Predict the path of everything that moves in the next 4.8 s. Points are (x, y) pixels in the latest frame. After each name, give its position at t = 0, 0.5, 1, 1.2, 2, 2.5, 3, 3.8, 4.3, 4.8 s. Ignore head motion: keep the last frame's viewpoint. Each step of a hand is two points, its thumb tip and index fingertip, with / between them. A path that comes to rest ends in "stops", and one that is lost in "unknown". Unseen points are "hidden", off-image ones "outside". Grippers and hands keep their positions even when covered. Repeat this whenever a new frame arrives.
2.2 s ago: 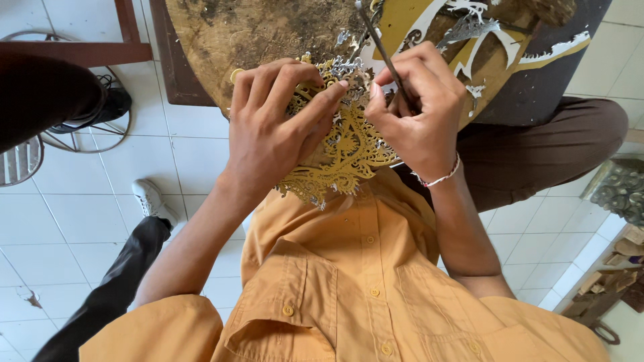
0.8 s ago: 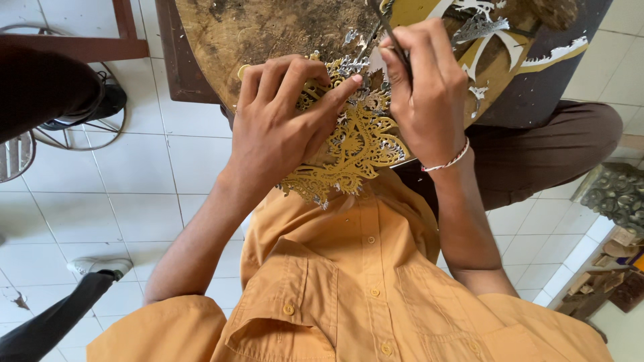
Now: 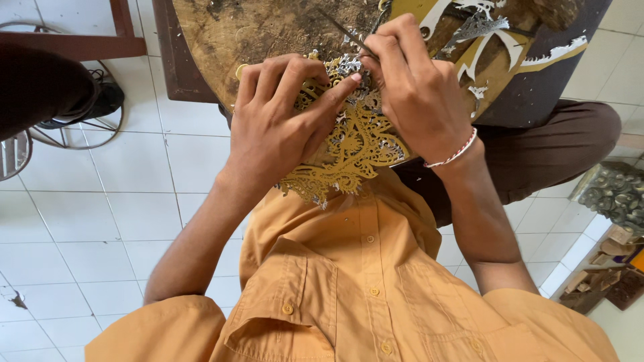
thin metal chisel: (354, 39) (372, 44) (369, 64) (353, 49) (358, 29) (438, 36) (371, 56) (493, 33) (484, 60) (483, 71)
left hand: (334, 92)/(360, 73) (333, 94)/(358, 75) (336, 94)/(354, 72) (336, 93)/(353, 73) (339, 95)/(348, 69) (338, 93)/(326, 85) (338, 95)/(329, 80) (332, 96)/(351, 73) (352, 92)/(352, 73) (254, 140)/(245, 151)
right hand: (364, 52)/(372, 46) (362, 51)/(373, 45) (362, 64)/(363, 45) (361, 58)/(366, 51) (355, 37)/(366, 34) (408, 32)/(419, 11) (357, 73)/(369, 56) (462, 17)/(462, 27) (458, 72)/(459, 56) (466, 85)/(459, 70)

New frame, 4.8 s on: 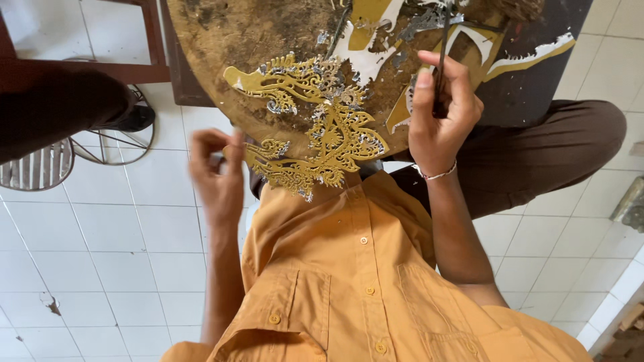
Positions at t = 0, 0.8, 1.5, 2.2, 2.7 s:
gold filigree cut-out ornament: (331, 139) (274, 67) (247, 83) (272, 144) (322, 152)
thin metal chisel: (442, 58) (440, 56) (442, 57) (458, 125) (437, 130)
left hand: (238, 133)/(232, 144) (222, 61)/(190, 39) (122, 82)/(157, 15) (229, 163)/(241, 143) (247, 112)/(262, 79)
right hand: (427, 72)/(421, 60) (427, 72)/(417, 59) (429, 73)/(420, 62) (441, 135)/(433, 116) (418, 170)/(386, 126)

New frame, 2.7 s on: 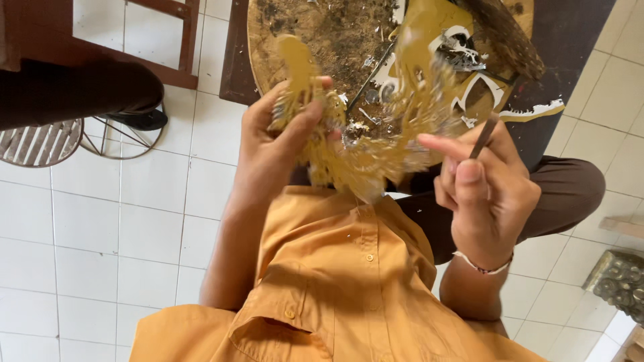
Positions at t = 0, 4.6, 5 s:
gold filigree cut-out ornament: (367, 156) (339, 141) (340, 140)
thin metal chisel: (481, 141) hidden (357, 88)
left hand: (319, 109)/(330, 87) (314, 94)/(326, 92) (315, 94)/(326, 91)

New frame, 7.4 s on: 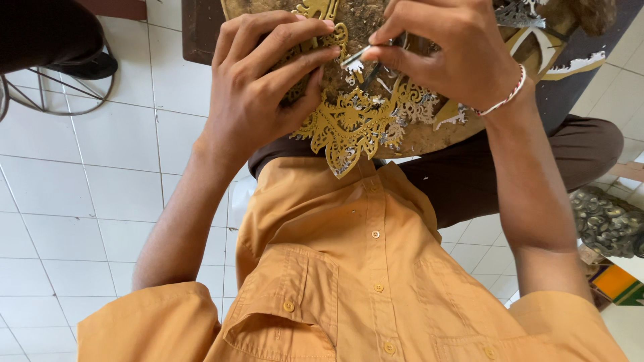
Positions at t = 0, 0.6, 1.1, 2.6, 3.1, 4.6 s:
gold filigree cut-out ornament: (350, 119) (350, 121) (347, 122) (345, 119) (354, 114) (327, 97)
thin metal chisel: (366, 51) (368, 53) (373, 80) (455, 66) (540, 79) (376, 135)
left hand: (322, 59)/(337, 52) (324, 61)/(338, 53) (322, 59)/(336, 52) (322, 62)/(333, 56) (252, 61)/(247, 51) (316, 126)/(317, 114)
right hand: (360, 57)/(380, 45) (363, 56)/(386, 43) (339, 59)/(354, 58) (431, 31)/(443, 34) (507, 97)/(509, 68) (397, 139)/(389, 132)

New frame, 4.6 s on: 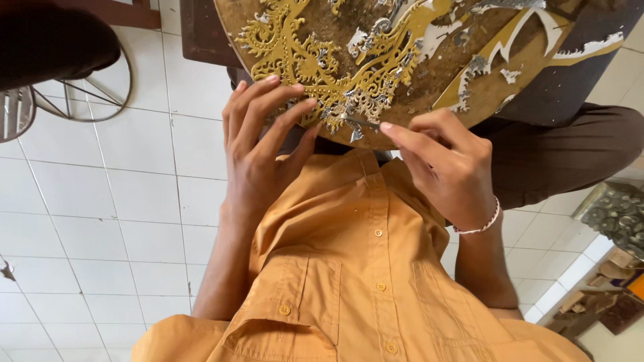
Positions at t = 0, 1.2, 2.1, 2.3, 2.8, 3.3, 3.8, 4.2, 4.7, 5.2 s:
gold filigree cut-out ornament: (322, 88) (315, 89) (316, 89) (318, 89) (318, 88) (318, 87) (319, 85) (323, 78) (336, 73) (348, 67)
thin metal chisel: (374, 126) (355, 125) (356, 127) (355, 126) (355, 128) (354, 124) (353, 125) (377, 107) (391, 108) (408, 103)
left hand: (313, 119)/(313, 106) (327, 116)/(314, 99) (329, 116)/(317, 103) (327, 115)/(316, 102) (328, 115)/(316, 101) (329, 115)/(318, 100) (328, 114)/(321, 95) (329, 104)/(328, 95) (334, 96)/(329, 94) (353, 91)/(350, 78)
right hand: (396, 130)/(386, 122) (382, 134)/(368, 127) (382, 134)/(368, 128) (378, 134)/(366, 126) (379, 137)/(366, 131) (372, 135)/(366, 128) (375, 131)/(365, 125) (388, 123)/(387, 114) (402, 123)/(399, 112) (418, 110)/(411, 103)

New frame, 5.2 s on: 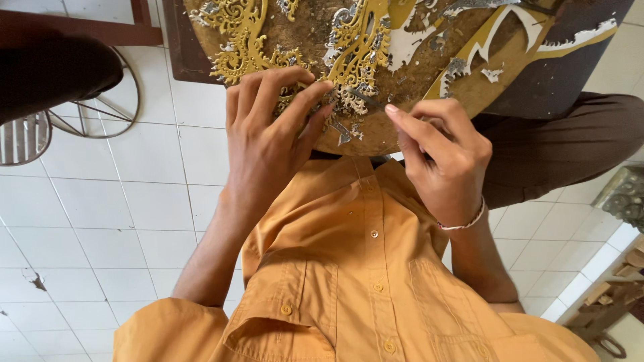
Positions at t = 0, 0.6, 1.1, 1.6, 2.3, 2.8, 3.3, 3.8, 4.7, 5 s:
thin metal chisel: (386, 108) (365, 100) (367, 99) (370, 77) (365, 80) (364, 80) (379, 93) (387, 115) (390, 109) (392, 106)
left hand: (329, 101)/(325, 88) (329, 108)/(317, 98) (328, 107)/(318, 87) (326, 108)/(319, 85) (326, 108)/(320, 84) (327, 108)/(320, 85) (327, 98)/(324, 85) (326, 82)/(315, 88) (313, 92)/(311, 96) (307, 97)/(305, 103)
right hand: (398, 114)/(389, 108) (390, 104)/(375, 101) (386, 102)/(379, 99) (367, 80)/(391, 77) (365, 79)/(394, 78) (368, 83)/(391, 77) (380, 95)/(397, 89) (387, 119)/(396, 112) (391, 111)/(396, 105) (393, 109)/(398, 103)

